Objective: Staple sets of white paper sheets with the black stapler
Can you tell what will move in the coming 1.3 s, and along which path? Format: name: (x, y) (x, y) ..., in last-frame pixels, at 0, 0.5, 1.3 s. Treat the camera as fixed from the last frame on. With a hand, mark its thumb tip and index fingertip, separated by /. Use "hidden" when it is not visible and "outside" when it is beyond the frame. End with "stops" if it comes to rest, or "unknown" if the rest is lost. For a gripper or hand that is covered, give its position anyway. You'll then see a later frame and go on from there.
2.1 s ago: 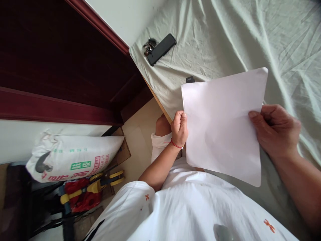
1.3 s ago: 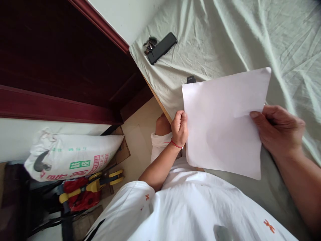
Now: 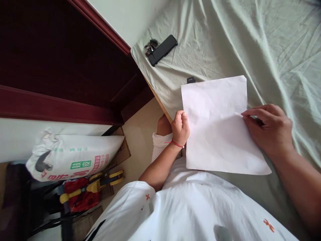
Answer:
stack of white paper sheets: (218, 126) (212, 119) (205, 77)
left hand: (186, 113)/(186, 118) (180, 111)/(181, 115) (150, 101)/(160, 111)
right hand: (247, 116)/(242, 116) (251, 146)/(232, 150) (241, 140)/(240, 140)

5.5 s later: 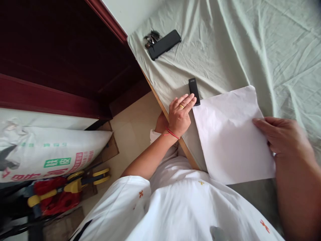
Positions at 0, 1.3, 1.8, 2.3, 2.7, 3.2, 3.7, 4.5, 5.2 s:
stack of white paper sheets: (232, 136) (233, 126) (235, 127) (236, 125) (238, 125) (235, 124) stops
left hand: (186, 109)/(198, 99) (202, 117)/(191, 127) (196, 115)/(193, 118) (193, 114)/(190, 113) (194, 116)/(194, 116) (196, 115)/(192, 118) (193, 114)/(189, 112) (196, 115)/(193, 117) (197, 115)/(189, 111)
right hand: (253, 120)/(252, 124) (254, 122)/(260, 121) unknown

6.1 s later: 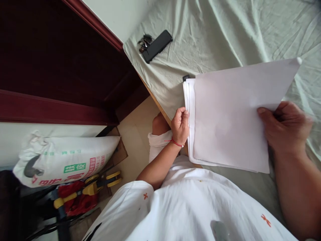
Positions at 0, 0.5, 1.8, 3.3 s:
stack of white paper sheets: (231, 117) (231, 117) (227, 119) (206, 93)
left hand: (187, 111)/(189, 112) (192, 111)/(190, 116) (192, 112)/(189, 117) (175, 104)/(175, 108)
right hand: (258, 111)/(262, 107) (260, 109)/(264, 108) (257, 111)/(256, 113) (239, 119)/(228, 113)

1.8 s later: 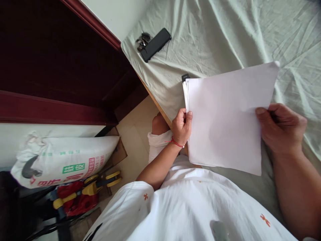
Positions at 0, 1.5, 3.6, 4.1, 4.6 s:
stack of white paper sheets: (226, 119) (205, 92) (225, 101) (227, 109) (239, 139)
left hand: (192, 111)/(189, 117) (174, 103)/(174, 108) unknown
right hand: (257, 111)/(256, 112) (239, 119)/(228, 113) (246, 111)/(252, 104) (254, 108)/(304, 69) (258, 120)/(261, 121)

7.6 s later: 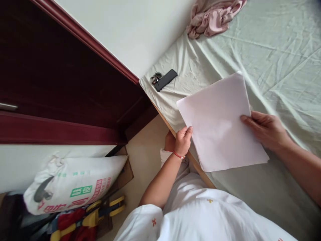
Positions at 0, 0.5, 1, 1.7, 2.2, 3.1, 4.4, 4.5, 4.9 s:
stack of white paper sheets: (221, 125) (224, 131) (227, 133) (229, 130) (226, 129) stops
left hand: (192, 127)/(192, 136) (190, 127)/(193, 130) (188, 126)/(189, 133) (189, 126)/(190, 128) (192, 127)/(191, 126) (190, 127)/(189, 122) (195, 127)/(193, 124) stops
right hand: (240, 120)/(239, 123) (239, 125)/(239, 124) (243, 121)/(246, 123) (248, 119)/(249, 116) (246, 119)/(249, 119) (249, 120)/(250, 121) (252, 116)/(252, 115) (252, 116)/(252, 116) (250, 117)/(250, 116)

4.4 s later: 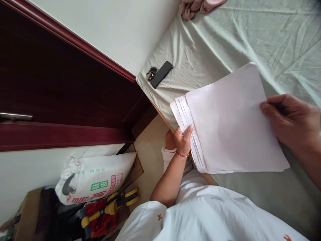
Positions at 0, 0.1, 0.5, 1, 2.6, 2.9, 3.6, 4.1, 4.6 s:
stack of white paper sheets: (229, 124) (229, 124) (228, 124) (229, 125) (198, 110) (197, 109) (212, 94) (207, 108) (203, 110)
left hand: (193, 124)/(191, 120) (192, 124)/(191, 120) (193, 124)/(191, 120) (194, 124)/(192, 122) (174, 120)/(173, 116) (173, 119)/(174, 116) (172, 126)/(167, 123) (164, 126)/(165, 125) (157, 110)/(164, 113)

